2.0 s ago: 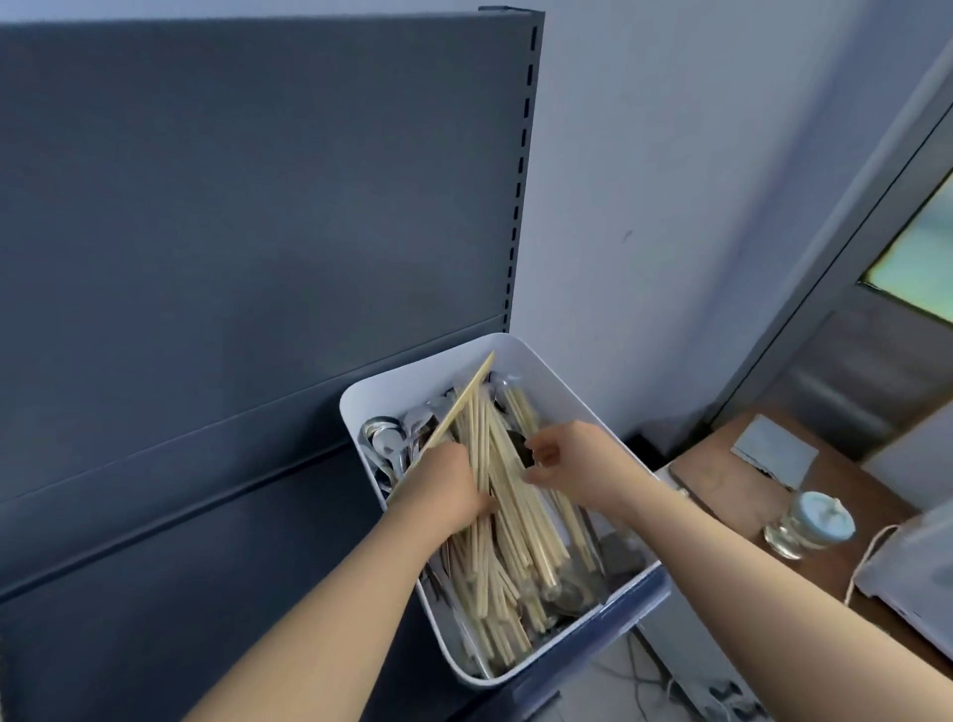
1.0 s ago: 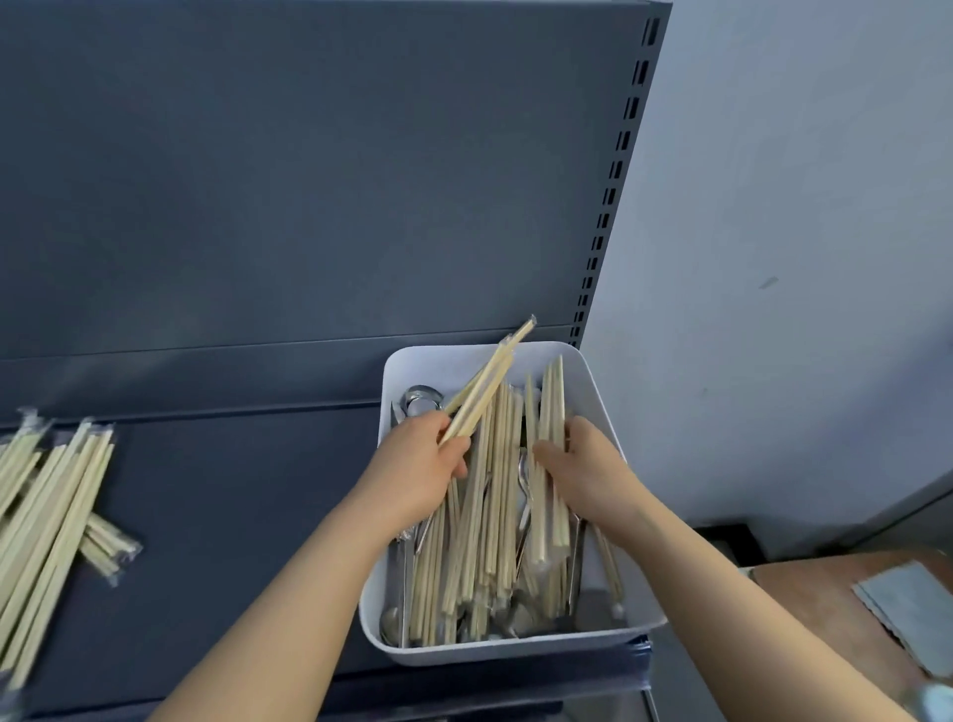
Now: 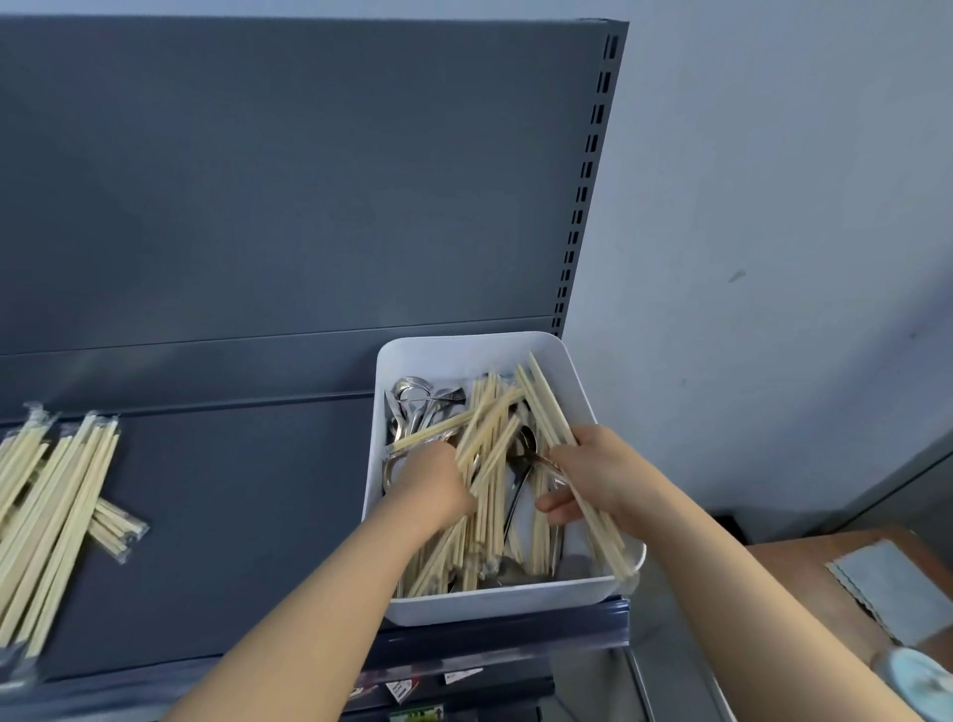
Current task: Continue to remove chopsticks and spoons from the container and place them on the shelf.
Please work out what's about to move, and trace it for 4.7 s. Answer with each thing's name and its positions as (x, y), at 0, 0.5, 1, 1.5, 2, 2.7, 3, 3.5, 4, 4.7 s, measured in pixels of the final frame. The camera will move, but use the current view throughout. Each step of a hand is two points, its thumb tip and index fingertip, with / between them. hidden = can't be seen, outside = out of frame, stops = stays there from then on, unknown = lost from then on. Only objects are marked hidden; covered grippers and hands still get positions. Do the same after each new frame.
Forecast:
bunch of wrapped chopsticks: (468, 454) (385, 389) (69, 445) (26, 500) (19, 480) (4, 486) (4, 486) hidden hidden hidden
bunch of wrapped chopsticks: (573, 469) (485, 413) (165, 457) (35, 518) (62, 504) (62, 504) (62, 504) hidden hidden hidden
bunch of wrapped chopsticks: hidden hidden hidden hidden hidden hidden (504, 479) (504, 479) (533, 473) (531, 468)
left hand: (471, 500)/(452, 489) (384, 386)/(399, 421) (23, 456)/(23, 495) outside outside (276, 371)/(290, 353) (410, 367)/(390, 363) (448, 415)/(425, 402) (469, 424)/(439, 421) (452, 402)/(439, 413)
right hand: (554, 447)/(542, 454) (471, 398)/(455, 406) (146, 444)/(152, 459) (34, 502)/(30, 515) (54, 463)/(31, 479) (383, 380)/(381, 392) (466, 394)/(469, 404) (479, 418)/(497, 394) (523, 408)/(507, 402) (522, 408)/(512, 395)

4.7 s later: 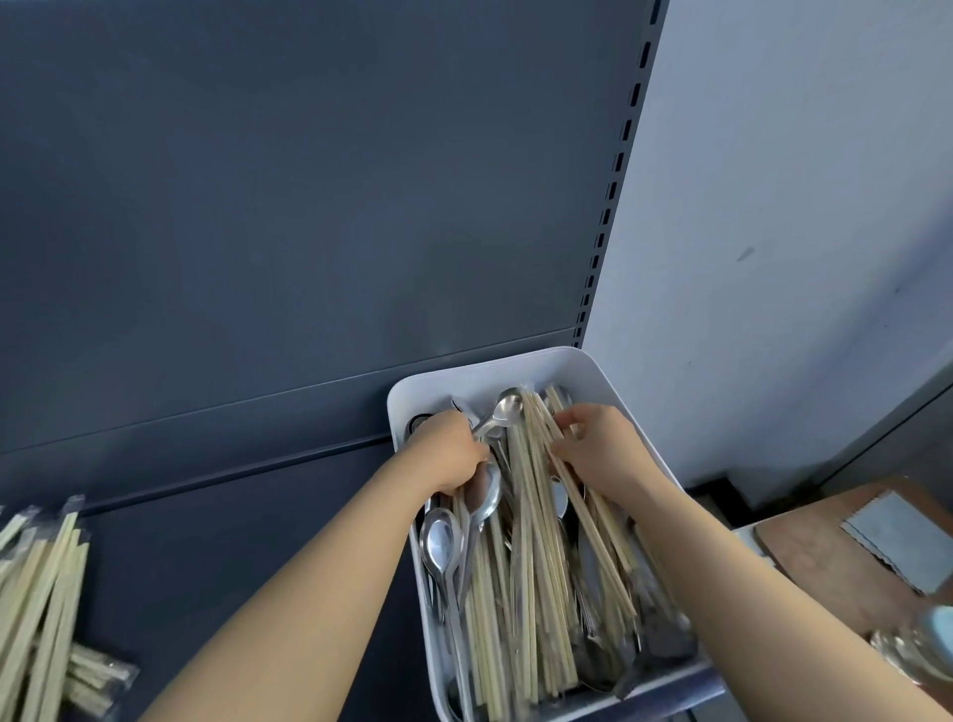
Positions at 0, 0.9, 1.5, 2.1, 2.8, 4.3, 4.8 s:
thin bunch of wrapped chopsticks: hidden (520, 553) (502, 493) (511, 493) (60, 587) outside hidden
bunch of wrapped chopsticks: (581, 506) (574, 466) (591, 502) (586, 509) (166, 504) outside hidden
left hand: (480, 444)/(468, 460) (511, 441)/(489, 421) (506, 469)/(495, 473) (525, 466)/(512, 472) (81, 467)/(102, 501) outside (364, 503)/(374, 487)
right hand: (563, 443)/(547, 427) (549, 423)/(546, 419) (574, 448)/(567, 462) (556, 474)/(558, 472) (139, 423)/(152, 436) (29, 639)/(87, 595) (477, 497)/(491, 478)

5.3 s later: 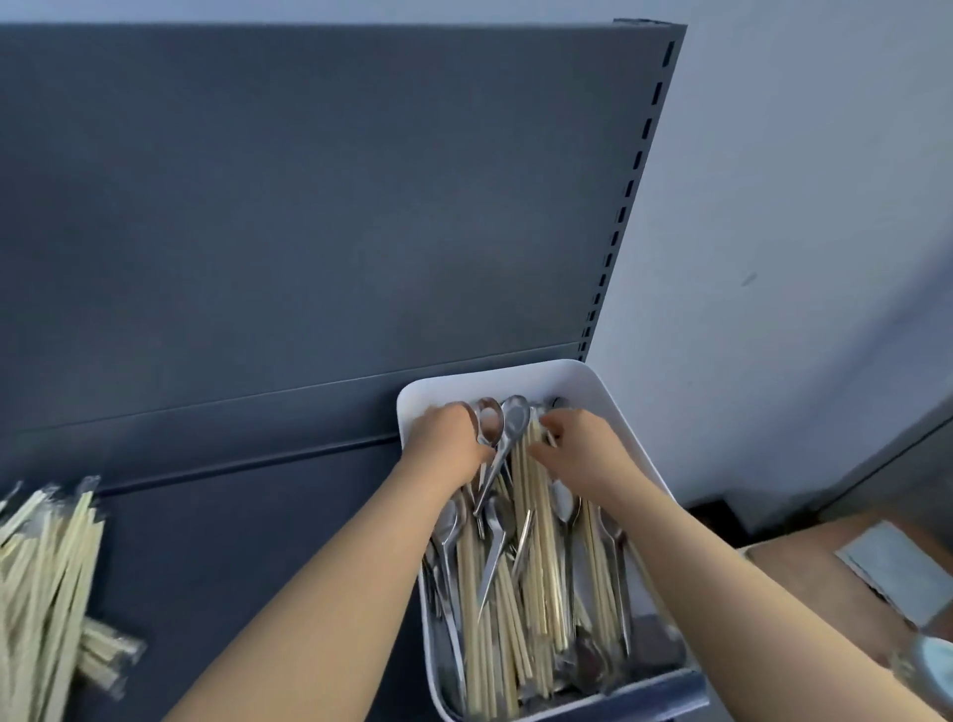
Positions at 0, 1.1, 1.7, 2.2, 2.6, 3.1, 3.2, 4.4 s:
metal spoon: (479, 444) (474, 444) (423, 395) (34, 601) outside outside outside outside
bunch of metal spoons: (502, 450) (494, 459) (478, 395) (214, 506) outside outside outside outside
left hand: (490, 447)/(468, 441) (472, 420)/(459, 420) (414, 365)/(416, 366) (46, 535)/(55, 540) outside outside outside outside
right hand: (535, 444)/(548, 453) (518, 418)/(500, 414) (478, 347)/(478, 361) (186, 451)/(207, 464) outside outside outside outside

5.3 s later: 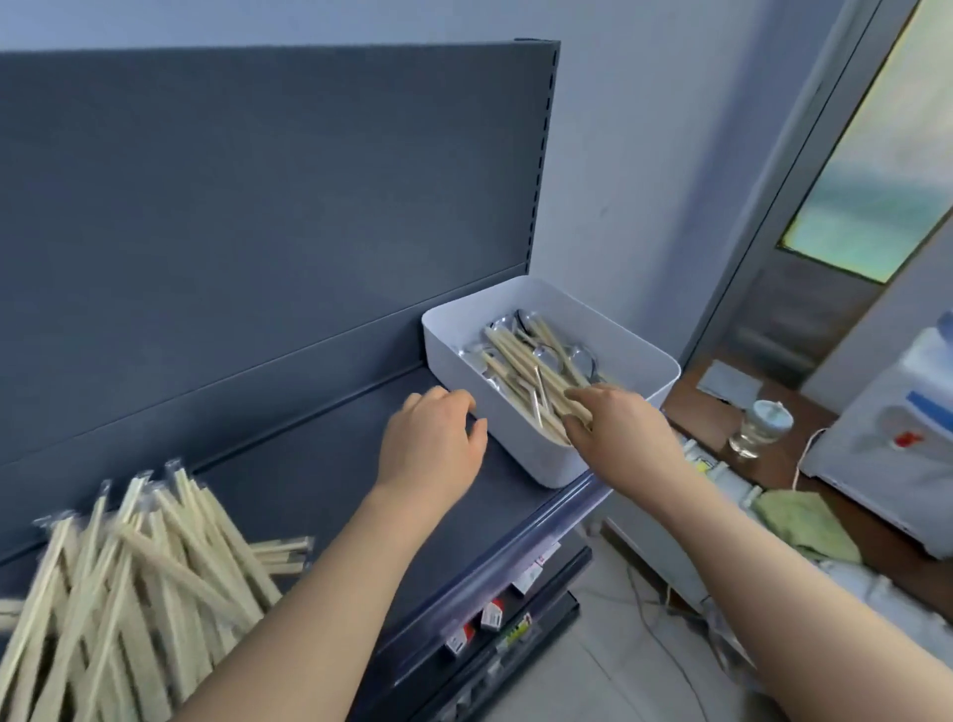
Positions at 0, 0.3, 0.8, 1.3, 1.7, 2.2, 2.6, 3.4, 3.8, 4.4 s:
bunch of wrapped chopsticks: hidden hidden (528, 377) (533, 378) (524, 373) (460, 292) (289, 469) (156, 623) (191, 600) (191, 600)
bunch of wrapped chopsticks: (536, 375) (536, 375) (561, 361) (558, 364) (556, 360) (497, 299) (357, 407) (259, 559) stops
left hand: (479, 411)/(470, 403) (508, 347)/(500, 348) (501, 340)/(495, 341) (537, 368)/(514, 365) (512, 347)/(506, 355) (434, 279)/(441, 273) (226, 435)/(235, 424) (136, 560)/(116, 578) (203, 467)/(193, 464) (501, 341)/(491, 344)
right hand: (571, 409)/(565, 394) (576, 370)/(576, 367) (573, 369)/(586, 354) (563, 364)/(569, 363) (548, 356)/(555, 359) (505, 298)/(516, 305) (343, 404)/(361, 408) (278, 525)/(278, 538) (305, 449)/(326, 456) (555, 337)/(559, 341)

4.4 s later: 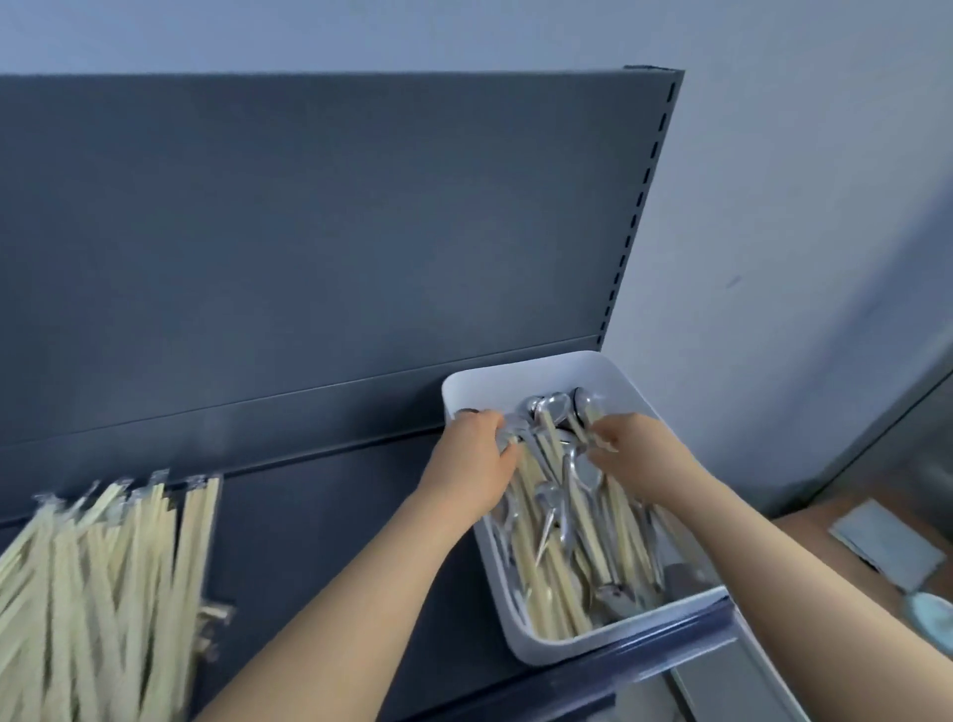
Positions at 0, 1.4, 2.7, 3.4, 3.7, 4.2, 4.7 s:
bunch of metal spoons: hidden (521, 408) outside outside outside outside outside
bunch of metal spoons: hidden (598, 470) outside outside outside outside outside
left hand: (513, 441)/(504, 438) (495, 385)/(504, 371) outside outside outside outside outside
right hand: (594, 449)/(602, 453) (586, 419)/(582, 420) outside outside outside outside outside

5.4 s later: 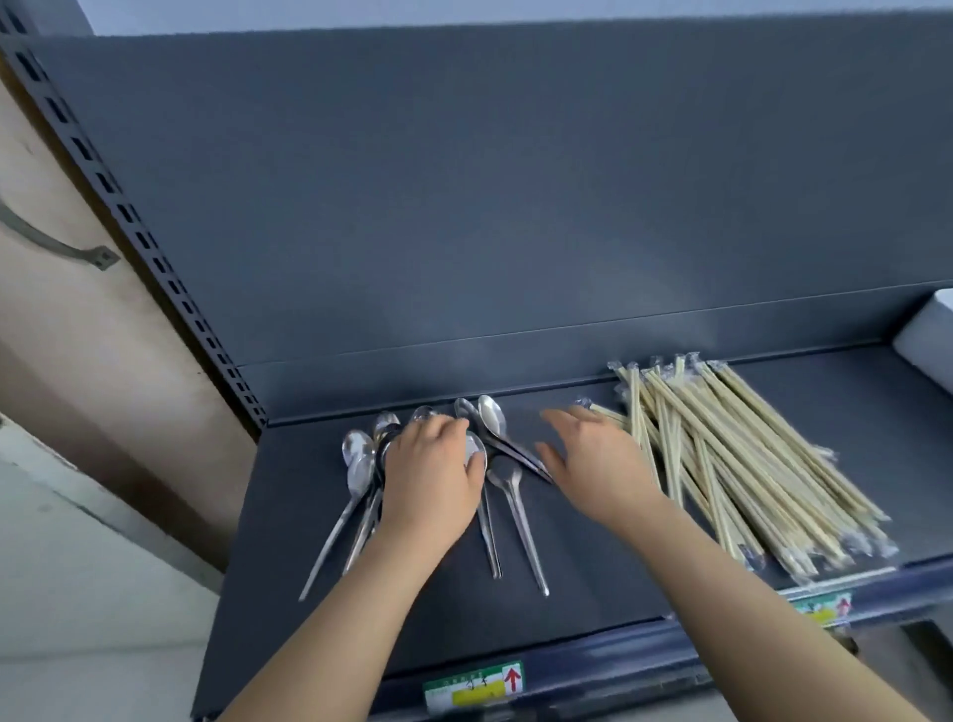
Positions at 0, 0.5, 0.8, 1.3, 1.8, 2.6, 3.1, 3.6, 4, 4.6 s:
left hand: (476, 458)/(462, 442) (870, 485)/(842, 455) outside outside outside outside outside outside outside outside
right hand: (539, 435)/(542, 411) (932, 509)/(938, 514) outside outside outside outside outside outside outside outside

